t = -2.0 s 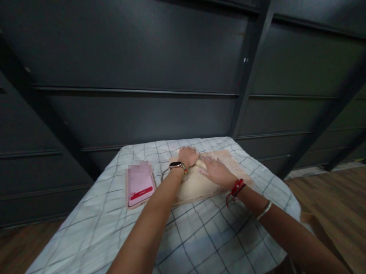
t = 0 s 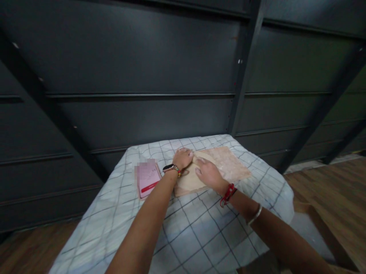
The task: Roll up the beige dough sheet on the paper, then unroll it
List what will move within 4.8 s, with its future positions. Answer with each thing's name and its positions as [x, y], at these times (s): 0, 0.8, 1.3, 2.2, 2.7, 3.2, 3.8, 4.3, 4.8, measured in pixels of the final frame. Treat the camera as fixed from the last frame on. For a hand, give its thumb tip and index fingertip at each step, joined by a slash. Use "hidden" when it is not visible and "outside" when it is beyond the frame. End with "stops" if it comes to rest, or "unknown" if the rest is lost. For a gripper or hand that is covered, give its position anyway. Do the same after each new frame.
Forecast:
wooden rolling pin: [195, 160] [203, 156] [206, 155] [197, 161] [205, 157] [207, 154] [208, 153] [200, 159] [204, 157]
left hand: [192, 153]/[192, 155] [201, 146]/[198, 151] [204, 145]/[202, 147] [193, 154]/[191, 149] [201, 149]/[201, 151] [204, 142]/[202, 142] [203, 141]/[202, 141] [195, 160]/[196, 151] [205, 149]/[202, 150]
right hand: [197, 169]/[195, 162] [209, 165]/[203, 155] [212, 160]/[206, 152] [201, 174]/[199, 161] [207, 165]/[207, 154] [211, 161]/[209, 151] [212, 157]/[208, 151] [201, 178]/[201, 165] [205, 165]/[206, 153]

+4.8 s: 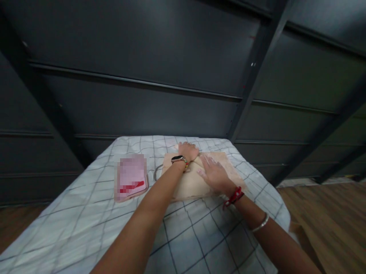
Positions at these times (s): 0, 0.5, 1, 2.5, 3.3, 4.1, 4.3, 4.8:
left hand: [201, 153]/[198, 153] [200, 146]/[198, 146] [203, 144]/[202, 144] [191, 152]/[189, 155] [199, 148]/[197, 151] [184, 161]/[187, 163] [185, 158]/[184, 161] [190, 145]/[187, 149]
right hand: [199, 171]/[202, 158] [206, 162]/[205, 155] [212, 161]/[206, 159] [199, 169]/[199, 158] [205, 158]/[205, 150] [214, 154]/[205, 147] [209, 153]/[203, 148] [198, 151]/[197, 152]

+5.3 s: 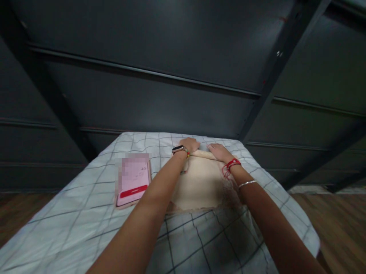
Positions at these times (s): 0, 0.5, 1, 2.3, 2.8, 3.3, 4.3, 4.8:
wooden rolling pin: [203, 154] [202, 159] [198, 173] [201, 156] [197, 162] [198, 176] [197, 156] [196, 155]
left hand: [198, 144]/[195, 146] [198, 156]/[194, 157] [190, 173]/[194, 167] unknown
right hand: [209, 150]/[208, 150] [209, 159]/[208, 155] [208, 181]/[206, 168] [208, 144]/[208, 146] [205, 157]/[204, 153] [205, 185]/[208, 171] unknown

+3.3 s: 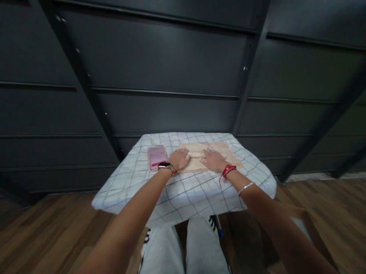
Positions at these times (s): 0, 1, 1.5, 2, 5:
wooden rolling pin: [196, 155] [196, 146] [196, 146] [196, 149] [192, 144]
left hand: [189, 155]/[188, 154] [188, 135]/[186, 138] [189, 136]/[186, 139] unknown

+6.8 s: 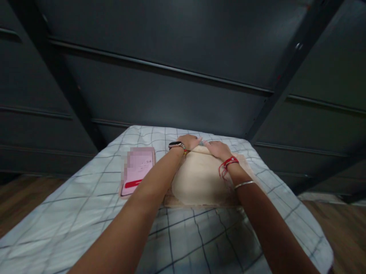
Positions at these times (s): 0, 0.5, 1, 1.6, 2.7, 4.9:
wooden rolling pin: [201, 150] [203, 151] [204, 161] [208, 164] [213, 153] [220, 162]
left hand: [203, 138]/[197, 143] [202, 142]/[196, 147] [197, 159]/[194, 153] [202, 161]/[197, 156] [208, 141]/[205, 143] [228, 149]/[223, 148]

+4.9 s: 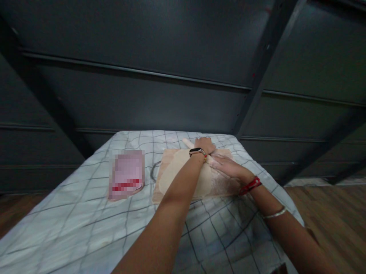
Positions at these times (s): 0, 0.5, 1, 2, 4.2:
wooden rolling pin: [208, 158] [209, 158] [200, 163] [202, 164] [203, 162]
right hand: [210, 163]/[207, 157] [211, 163]/[208, 156] [202, 175]/[203, 161] [205, 171]/[205, 160] [206, 168]/[207, 161]

